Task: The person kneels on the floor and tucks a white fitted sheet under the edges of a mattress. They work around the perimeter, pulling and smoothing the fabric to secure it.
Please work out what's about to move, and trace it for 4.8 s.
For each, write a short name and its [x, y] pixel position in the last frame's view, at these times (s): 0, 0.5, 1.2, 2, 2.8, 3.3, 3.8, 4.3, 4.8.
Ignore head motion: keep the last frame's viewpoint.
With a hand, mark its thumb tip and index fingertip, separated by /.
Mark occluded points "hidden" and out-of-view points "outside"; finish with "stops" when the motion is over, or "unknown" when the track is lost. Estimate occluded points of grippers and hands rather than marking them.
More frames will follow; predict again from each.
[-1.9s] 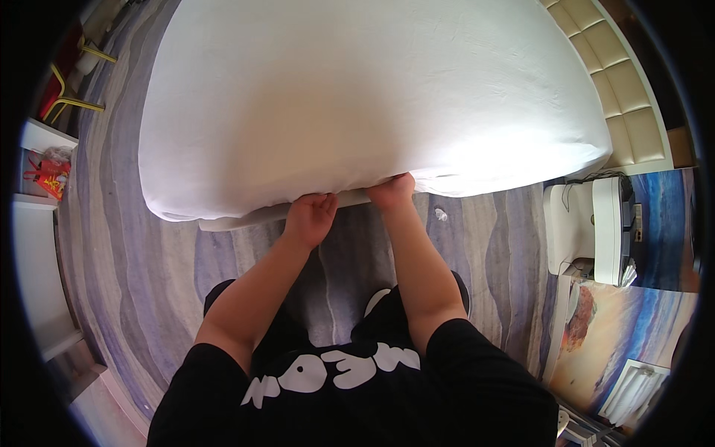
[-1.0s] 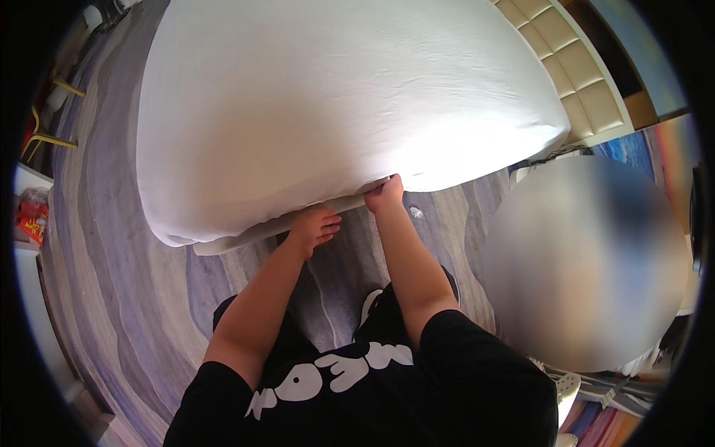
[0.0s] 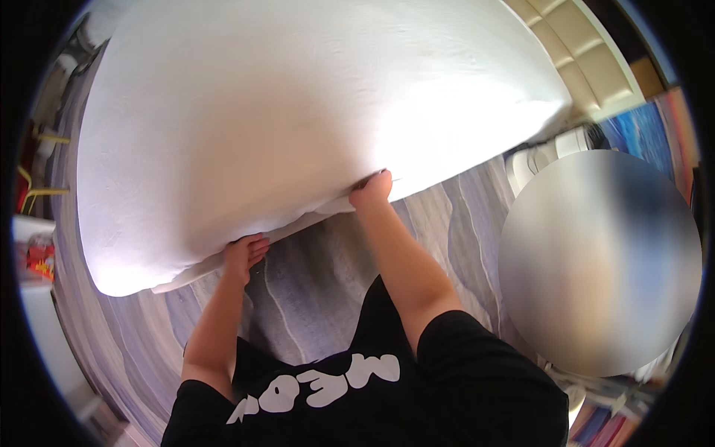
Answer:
white fitted sheet: [296, 106] [368, 80] [370, 91] [341, 93] [337, 88] [346, 93] [333, 90] [335, 90] [337, 97]
left hand: [254, 234]/[261, 236] [316, 225]/[311, 221] [323, 199]/[322, 192] [338, 190]/[335, 175] [333, 184]/[334, 173] [327, 178]/[339, 176] [327, 179]/[340, 175] [326, 175]/[341, 171] [323, 197]/[316, 180]
right hand: [382, 166]/[373, 159] [370, 172]/[375, 173] [371, 186]/[368, 176] [363, 185]/[358, 173] [391, 175]/[386, 171] [404, 152]/[391, 138] [405, 155]/[393, 154] [398, 158]/[390, 145] [395, 154]/[387, 144]

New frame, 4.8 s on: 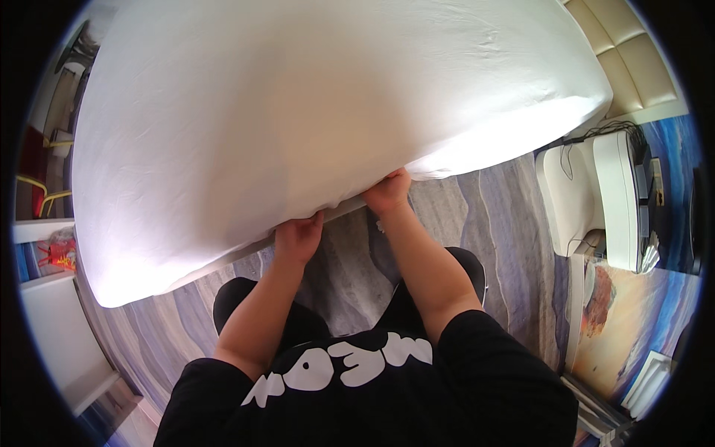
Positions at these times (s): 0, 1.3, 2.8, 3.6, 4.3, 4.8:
white fitted sheet: [307, 101] [326, 78] outside outside [485, 10] [499, 26]
left hand: [302, 213]/[298, 193] [300, 207]/[315, 212] [430, 360]/[419, 355] [525, 135]/[527, 100] [506, 130]/[521, 122] [504, 129]/[524, 121]
right hand: [386, 165]/[376, 151] [412, 150]/[398, 135] [502, 321]/[487, 310] [557, 123]/[554, 128] [556, 106]/[561, 120] [561, 98]/[560, 109]

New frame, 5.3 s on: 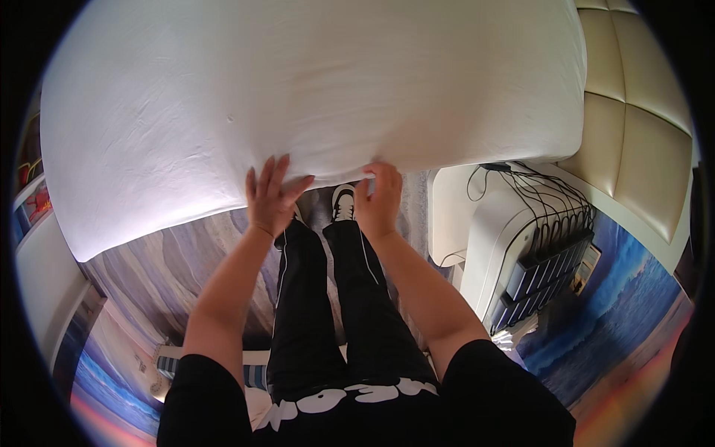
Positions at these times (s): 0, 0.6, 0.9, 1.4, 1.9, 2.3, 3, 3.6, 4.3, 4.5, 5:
white fitted sheet: [285, 84] [260, 100] [229, 107] [225, 131] [227, 111] [223, 109] [228, 96] [237, 100] [225, 97] [218, 99] [209, 101]
left hand: [288, 192]/[311, 177] [308, 220]/[310, 190] [277, 233]/[266, 210] [234, 202]/[221, 193] [248, 204]/[241, 194] [262, 203]/[253, 189] [264, 178]/[253, 169] [255, 186]/[253, 184] [272, 176]/[260, 165] [254, 197]/[252, 186] [228, 198]/[218, 189]
right hand: [364, 179]/[369, 161] [357, 182]/[337, 154] [351, 179]/[340, 147] [301, 222]/[285, 210] [283, 202]/[270, 186] [261, 189]/[258, 169] [296, 207]/[281, 192] [287, 178]/[288, 155] [287, 205]/[277, 192] [270, 202]/[255, 193] [237, 201]/[223, 190]

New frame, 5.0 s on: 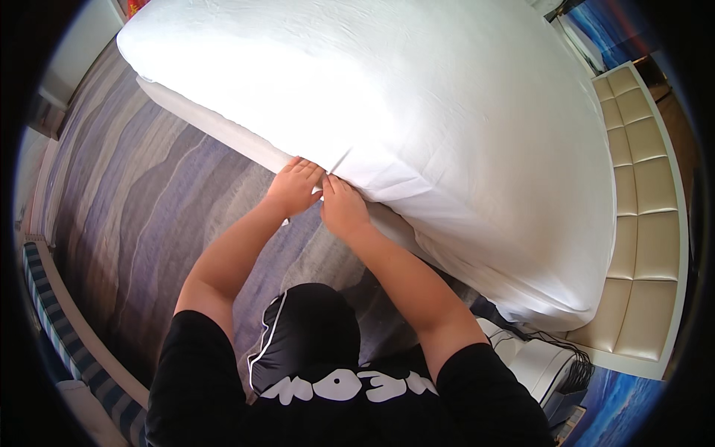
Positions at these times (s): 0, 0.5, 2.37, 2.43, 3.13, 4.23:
white fitted sheet: [408, 101] [400, 106] [486, 165] stops
left hand: [318, 189]/[321, 169] [314, 189]/[326, 173] [440, 282]/[458, 258] [439, 283]/[456, 258] [446, 272]/[458, 249] [449, 263]/[458, 250]
right hand: [325, 201]/[327, 175] [322, 199]/[327, 174] [473, 277]/[474, 268] [471, 278]/[475, 266] [452, 271]/[466, 254] [439, 297]/[456, 275]

